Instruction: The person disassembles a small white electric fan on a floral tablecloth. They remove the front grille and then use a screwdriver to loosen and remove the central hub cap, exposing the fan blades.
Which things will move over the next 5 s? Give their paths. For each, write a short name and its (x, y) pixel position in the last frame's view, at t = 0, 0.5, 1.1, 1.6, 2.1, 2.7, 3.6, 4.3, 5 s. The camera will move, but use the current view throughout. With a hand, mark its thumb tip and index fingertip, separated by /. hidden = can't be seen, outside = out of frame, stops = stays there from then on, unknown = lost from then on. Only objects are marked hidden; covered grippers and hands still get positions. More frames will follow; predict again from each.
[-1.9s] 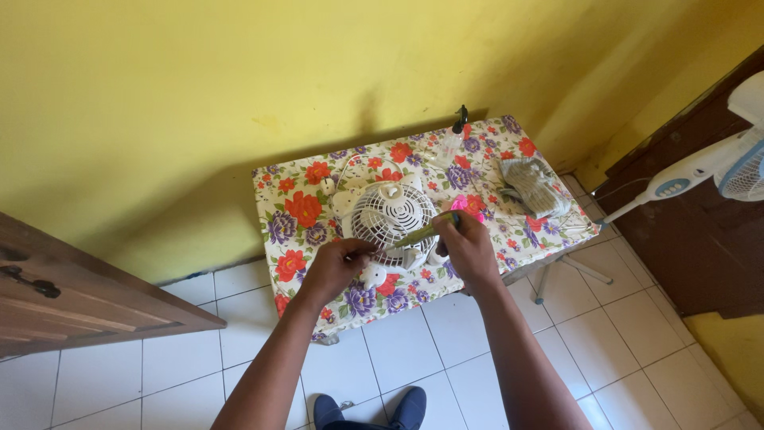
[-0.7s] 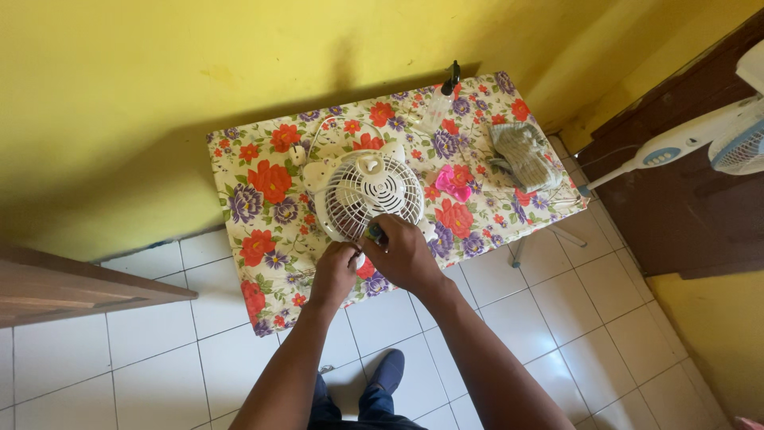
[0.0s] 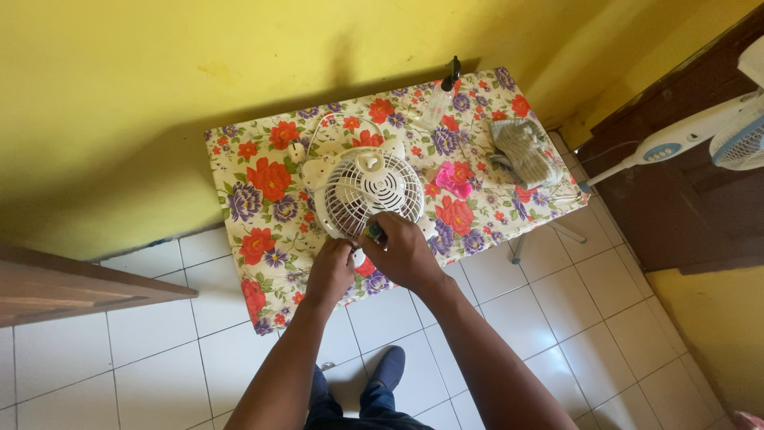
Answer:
green-handled screwdriver: (374, 232) (373, 235) (369, 238) (359, 241) (360, 236) (360, 241) (359, 246) (359, 245) (367, 239)
left hand: (350, 253)/(354, 245) (351, 255)/(354, 244) (354, 251)/(369, 230) (365, 252)/(366, 238) (366, 251)/(364, 233) (365, 254)/(368, 238) (373, 253)/(368, 242) (368, 253)/(368, 235) (372, 252)/(370, 235)
right hand: (366, 239)/(372, 230) (360, 244)/(375, 240) (358, 248)/(373, 241) (368, 245)/(360, 239) (352, 243)/(370, 233) (353, 249)/(370, 239) (357, 241)/(382, 247) (354, 245)/(376, 248) (366, 248)/(380, 237)

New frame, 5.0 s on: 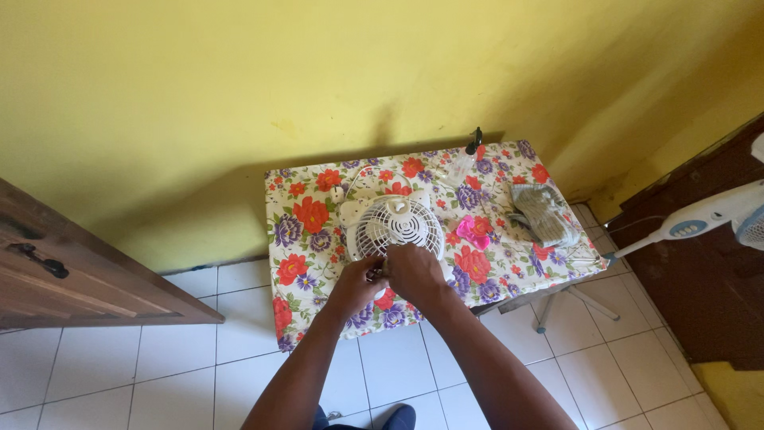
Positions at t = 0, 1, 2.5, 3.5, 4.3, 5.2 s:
green-handled screwdriver: (384, 266) (383, 267) (382, 269) (421, 253) (413, 237) (376, 206)
left hand: (388, 281)/(387, 266) (388, 278)/(389, 266) (387, 280)/(388, 273) (376, 279)/(376, 263) (344, 258)/(348, 255) (327, 217)/(335, 216)
right hand: (383, 274)/(396, 266) (382, 270)/(389, 264) (375, 278)/(384, 266) (438, 241)/(437, 252) (436, 222)/(430, 233) (404, 195)/(397, 205)

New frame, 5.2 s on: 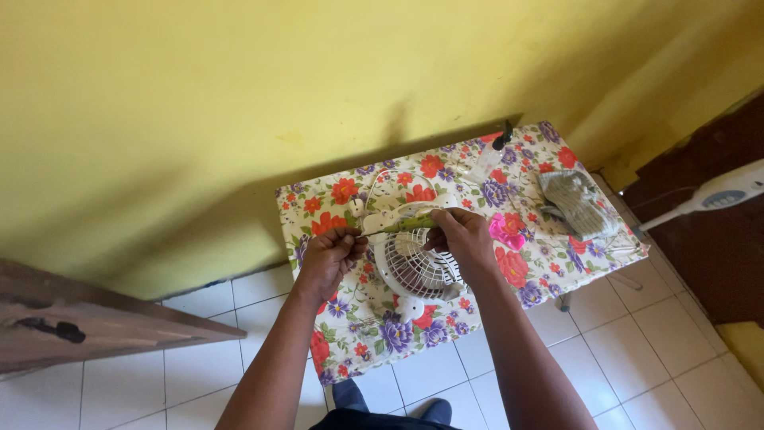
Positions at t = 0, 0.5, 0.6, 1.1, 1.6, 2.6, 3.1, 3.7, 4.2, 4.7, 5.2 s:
green-handled screwdriver: (406, 225) (416, 219) (418, 218) (425, 217) (424, 230) (423, 229) (423, 229) (422, 231) (410, 238) (393, 245) (383, 248)
left hand: (350, 237)/(358, 234) (362, 236)/(370, 233) (363, 235)/(372, 232) (364, 236)/(372, 230) (371, 248)/(376, 241) (381, 252)/(380, 246) (379, 251)/(379, 247) (375, 254)/(373, 252) (383, 269)/(379, 268) (382, 276)/(381, 272) (376, 280)/(375, 275)
right hand: (438, 211)/(429, 222) (445, 204)/(437, 211) (448, 205)/(439, 209) (450, 205)/(440, 211) (451, 220)/(442, 223) (445, 218)/(440, 217) (447, 220)/(441, 219) (444, 222)/(440, 219) (417, 237)/(417, 225) (394, 252)/(395, 243) (383, 259)/(383, 245)

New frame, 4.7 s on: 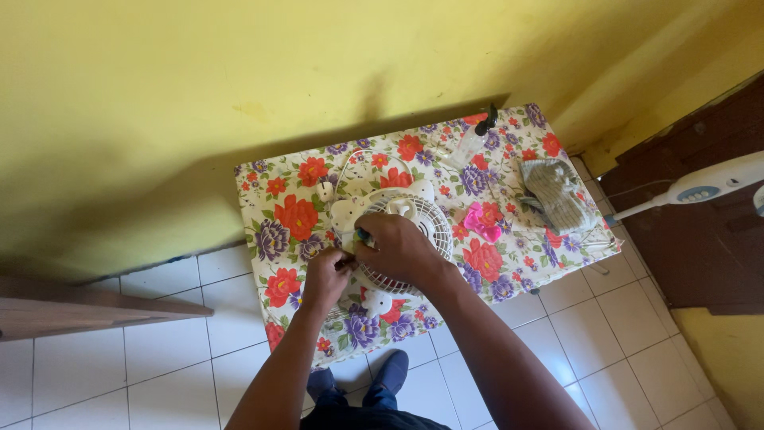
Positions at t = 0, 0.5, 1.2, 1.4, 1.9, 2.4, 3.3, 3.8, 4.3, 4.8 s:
left hand: (354, 265)/(353, 261) (347, 269)/(346, 264) (352, 264)/(349, 261) (352, 266)/(350, 263) (350, 266)/(350, 265) (352, 266)/(351, 263) (346, 263)/(351, 248) (360, 256)/(358, 244) (359, 256)/(359, 236) (360, 255)/(360, 236)
right hand: (362, 246)/(365, 236) (350, 253)/(352, 237) (348, 245)/(348, 230) (351, 247)/(355, 237) (347, 247)/(346, 233) (351, 245)/(352, 236) (347, 247)/(357, 238) (354, 256)/(355, 242) (349, 248)/(350, 232) (344, 252)/(356, 234)

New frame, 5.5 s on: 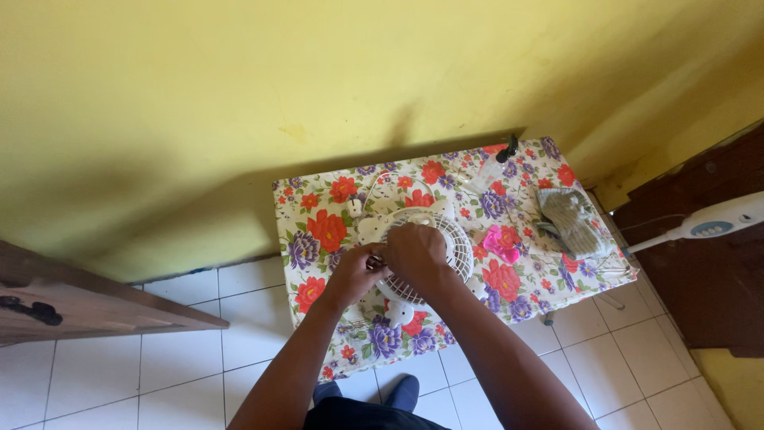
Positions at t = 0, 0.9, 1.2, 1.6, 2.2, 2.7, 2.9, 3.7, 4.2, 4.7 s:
left hand: (390, 268)/(393, 255) (386, 273)/(388, 266) (377, 267)/(383, 261) (381, 269)/(386, 261) (383, 271)/(386, 267) stops
right hand: (380, 255)/(405, 256) (372, 256)/(400, 266) (373, 256)/(387, 248) (372, 262)/(391, 254) (379, 260)/(392, 258) (384, 258)/(392, 258) (375, 258)/(401, 264) (377, 257)/(385, 247) (375, 259)/(384, 246) (375, 267)/(391, 253)

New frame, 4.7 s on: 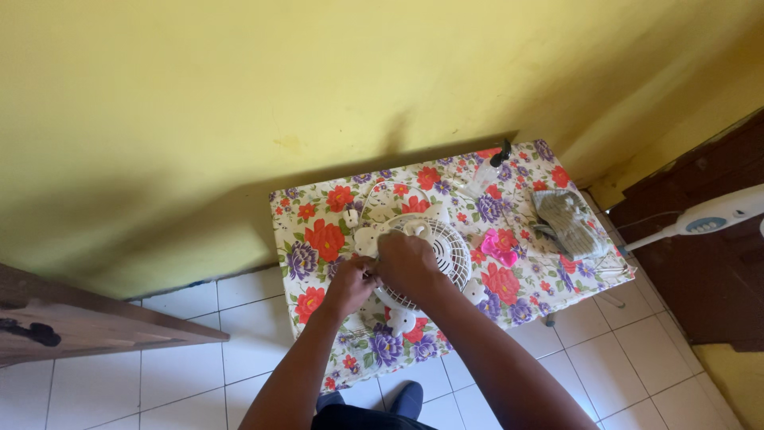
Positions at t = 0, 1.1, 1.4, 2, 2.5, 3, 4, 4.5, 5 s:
green-handled screwdriver: (376, 264) (377, 265) (378, 265) (376, 267) (397, 258) (417, 221) (454, 214) (455, 211) (482, 219)
left hand: (383, 275)/(385, 275) (385, 276)/(387, 271) (386, 282)/(385, 272) (381, 276)/(381, 266) (365, 270)/(379, 252) (367, 229)/(375, 235) (355, 247)/(340, 246) (366, 238)/(359, 241) (370, 241)/(359, 235)
right hand: (375, 273)/(390, 259) (370, 267)/(396, 268) (377, 269)/(396, 272) (377, 270)/(389, 269) (392, 268)/(403, 260) (445, 216)/(444, 219) (448, 225)/(448, 232) (443, 221)/(440, 223) (475, 233)/(472, 230)

